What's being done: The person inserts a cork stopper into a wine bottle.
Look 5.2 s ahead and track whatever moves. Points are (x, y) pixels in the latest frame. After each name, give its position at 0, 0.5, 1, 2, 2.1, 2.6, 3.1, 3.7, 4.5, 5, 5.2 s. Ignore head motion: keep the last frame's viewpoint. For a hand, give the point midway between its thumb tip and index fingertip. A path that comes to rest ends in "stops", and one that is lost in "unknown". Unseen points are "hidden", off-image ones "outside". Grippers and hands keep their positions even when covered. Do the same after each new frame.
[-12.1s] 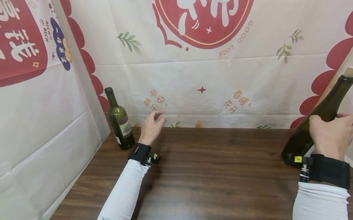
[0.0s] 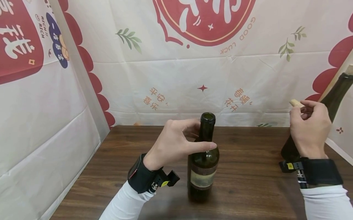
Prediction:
green wine bottle with brown and cream label: (203, 163) (209, 170) (212, 176) stops
tan cork stopper: (296, 105) (288, 103) (281, 102) (268, 95) (266, 95) (249, 101) (245, 112) (242, 114) (228, 121) (225, 126) (226, 126)
left hand: (218, 140) (223, 150) (225, 155) (228, 159) stops
right hand: (307, 105) (298, 104) (292, 103) (279, 94) (277, 94) (265, 102) (258, 109) (256, 111) (238, 118) (236, 124) (237, 125)

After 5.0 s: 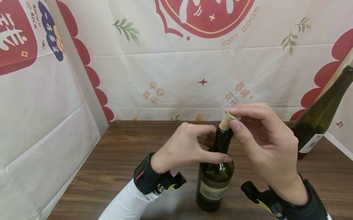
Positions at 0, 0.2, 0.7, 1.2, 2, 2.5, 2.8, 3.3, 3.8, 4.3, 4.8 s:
left hand: (232, 153) (232, 153) (231, 154) (232, 154) (231, 152) (227, 150) (223, 152) (224, 154) (225, 156) (228, 158) (228, 159)
right hand: (240, 119) (241, 120) (235, 121) (231, 120) (234, 115) (234, 114) (231, 117) (229, 123) (228, 127) stops

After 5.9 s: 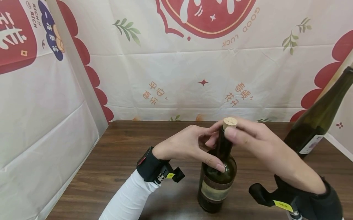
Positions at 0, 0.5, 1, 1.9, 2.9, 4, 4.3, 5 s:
green wine bottle with brown and cream label: (217, 174) (218, 173) (218, 173) (217, 152) (241, 134) (262, 128) (268, 127) (278, 123)
tan cork stopper: (230, 123) (230, 125) (230, 124) (233, 107) (256, 89) (281, 85) (289, 84) (309, 80)
left hand: (233, 151) (229, 159) (228, 159) (229, 137) (202, 120) (184, 119) stops
right hand: (224, 131) (222, 144) (221, 144) (225, 120) (249, 103) (275, 97) (284, 94) (304, 84)

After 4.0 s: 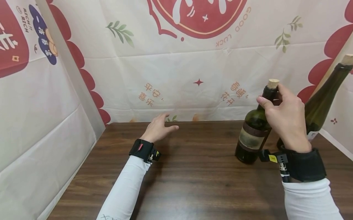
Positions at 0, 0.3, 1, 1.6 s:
green wine bottle with brown and cream label: (256, 126) (262, 125) (272, 121) (272, 121)
tan cork stopper: (273, 84) (281, 82) (301, 78) (297, 78)
right hand: (268, 95) (276, 92) (296, 82) (297, 85)

